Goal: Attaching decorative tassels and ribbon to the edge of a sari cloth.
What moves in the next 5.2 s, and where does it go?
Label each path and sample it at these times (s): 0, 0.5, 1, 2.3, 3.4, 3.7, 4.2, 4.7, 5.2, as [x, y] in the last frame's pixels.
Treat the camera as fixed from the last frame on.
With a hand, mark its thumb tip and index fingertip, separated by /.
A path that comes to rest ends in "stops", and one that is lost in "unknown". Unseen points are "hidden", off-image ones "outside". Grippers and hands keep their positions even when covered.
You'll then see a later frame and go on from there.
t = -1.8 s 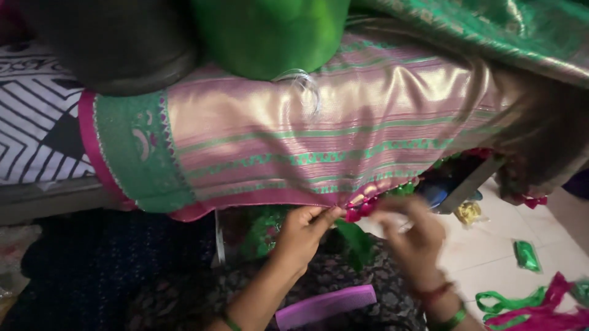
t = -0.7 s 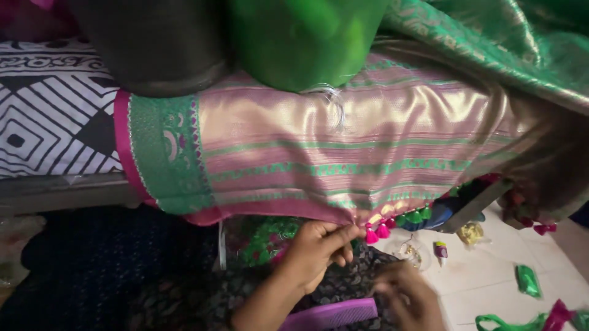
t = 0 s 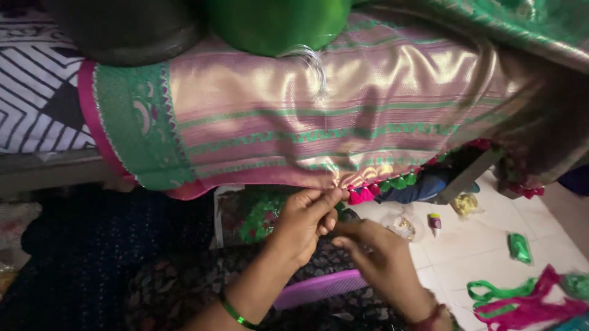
pink, gold and green silk sari: [308, 118] [307, 117] [331, 118] [311, 119] [316, 115] [306, 113] [325, 112] [318, 108] [319, 120]
green silk thread bundle: [339, 210] [337, 197] [347, 224] hidden [333, 203] [330, 214] [325, 233] [317, 222] [309, 212]
thin silver thread: [352, 232] [374, 230] [422, 248] hidden [345, 236] [349, 228] [344, 203] hidden hidden
left hand: [335, 192]/[345, 198] [326, 185]/[331, 187] [345, 191]/[352, 195] [341, 201]/[348, 205] [327, 188]/[337, 193] [329, 193]/[337, 199] [345, 211]/[346, 214] [325, 203]/[327, 201] [328, 203]/[327, 197]
right hand: [350, 245]/[348, 230] [452, 270]/[445, 268] [545, 276]/[524, 285] [437, 239]/[425, 230] [407, 285]/[402, 257] [382, 247]/[374, 221] [364, 205]/[349, 196] [316, 205]/[300, 193] [329, 196]/[312, 178]

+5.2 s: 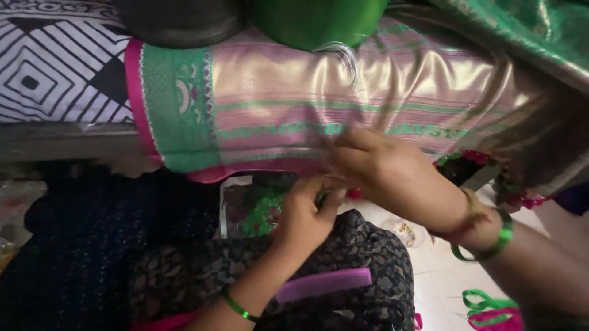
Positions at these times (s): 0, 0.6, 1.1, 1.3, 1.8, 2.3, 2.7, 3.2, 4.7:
green silk thread bundle: [321, 198] [314, 198] [312, 199] [311, 200] [309, 201] [328, 198] [342, 196] [342, 202] [339, 202]
left hand: [341, 191]/[340, 185] [337, 195]/[337, 196] [337, 192]/[332, 188] [335, 195]/[336, 195] [337, 193]/[334, 189] [337, 192]/[338, 187] [343, 192]/[341, 189] [346, 186]/[342, 188] [333, 180]/[339, 194]
right hand: [348, 182]/[334, 163] [373, 211]/[355, 201] [342, 177]/[338, 166] [348, 194]/[351, 185] [371, 208]/[351, 193] [350, 182]/[342, 168] [358, 187]/[355, 189] [358, 186]/[355, 187] [352, 190]/[353, 189]

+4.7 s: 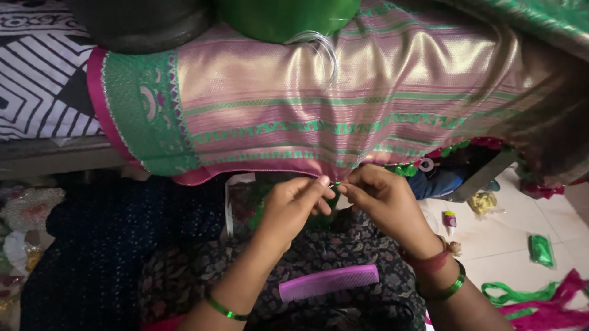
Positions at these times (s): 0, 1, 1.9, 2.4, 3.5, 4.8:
green silk thread bundle: [329, 202] [335, 211] [341, 207] [344, 205] [332, 210] [324, 209]
thin silver thread: [335, 185] [344, 186] hidden hidden [345, 192] [347, 189]
left hand: [321, 180]/[330, 194] [340, 195]/[339, 190] [330, 197]/[331, 191] [335, 210]/[340, 202] [326, 196]/[336, 179] [341, 192]/[337, 185]
right hand: [343, 190]/[344, 188] [362, 202]/[354, 191] [346, 193]/[340, 182] [357, 178]/[351, 169] [356, 201]/[353, 191] [352, 204]/[350, 195]

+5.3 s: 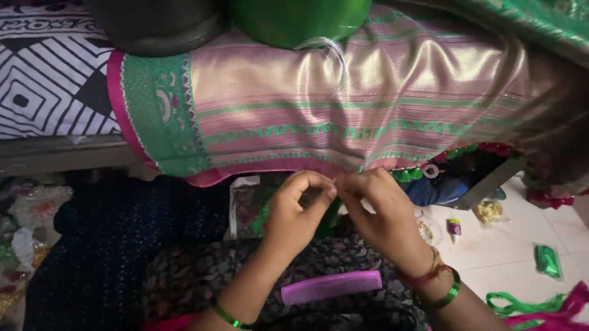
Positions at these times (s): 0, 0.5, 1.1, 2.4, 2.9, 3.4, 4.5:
green silk thread bundle: [329, 216] [319, 204] [331, 221] [341, 224] [342, 207] [333, 196] [335, 192]
thin silver thread: [349, 195] [339, 195] [351, 201] [356, 198] [347, 199] [334, 192] [334, 184]
left hand: [334, 193]/[330, 190] [334, 199]/[328, 193] [339, 201]/[336, 196] [347, 216]/[345, 215] [344, 209]/[339, 208] [329, 200]/[327, 200] [327, 184]/[328, 186]
right hand: [342, 193]/[343, 177] [353, 200]/[348, 185] [354, 208]/[353, 189] [361, 295]/[360, 283] unknown

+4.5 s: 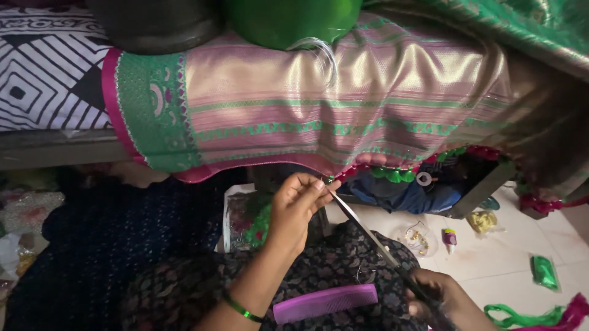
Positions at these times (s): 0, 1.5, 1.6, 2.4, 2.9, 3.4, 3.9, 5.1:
pink, gold and green silk sari: [322, 109] [323, 106] [323, 106] [323, 104] [322, 104] [322, 104] [322, 104] [333, 123]
green silk thread bundle: [326, 191] [311, 222] [311, 222] [314, 220] [327, 206] [321, 214] [305, 218] [360, 209]
black-handled scissors: [391, 259] [428, 246] [430, 243] [436, 244] [432, 230] [394, 200] [394, 248] hidden
small green tassel: hidden hidden hidden hidden [326, 182] [313, 185] [327, 186] [327, 186]
left hand: [318, 184]/[319, 186] [360, 191]/[356, 190] [359, 192]/[356, 188] [358, 185]/[352, 190] [335, 188]/[340, 189] [326, 193]/[334, 195] [308, 198]/[314, 199] [345, 195]/[349, 193]
right hand: [406, 312]/[412, 302] [442, 293]/[459, 278] [445, 291]/[459, 275] [456, 291]/[468, 270] [447, 279]/[462, 254] [408, 246]/[419, 208] [417, 282]/[412, 263] [374, 222]/[370, 208]

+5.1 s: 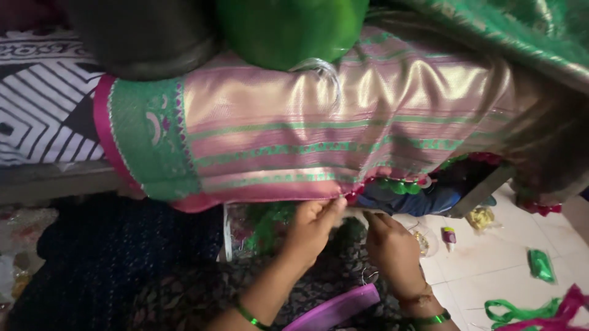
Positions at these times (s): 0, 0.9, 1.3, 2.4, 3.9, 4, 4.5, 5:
pink, gold and green silk sari: [320, 131] [316, 132] [313, 140] [316, 141] [316, 131] [316, 132] [327, 146] [309, 130]
green silk thread bundle: [354, 215] [356, 224] hidden hidden [326, 185] [340, 168] [391, 261] [319, 219]
left hand: [339, 203]/[343, 201] [347, 219]/[348, 220] [322, 223]/[327, 219] [321, 222]/[330, 226] [304, 200]/[321, 198] [304, 200]/[320, 197] [320, 223]/[324, 212] [314, 216]/[323, 218]
right hand: [370, 227]/[365, 213] [371, 227]/[375, 224] [337, 222]/[331, 224] [336, 232]/[333, 225] [389, 132]/[398, 133] [423, 96]/[437, 100] [468, 277]/[472, 282] [340, 225]/[328, 223]

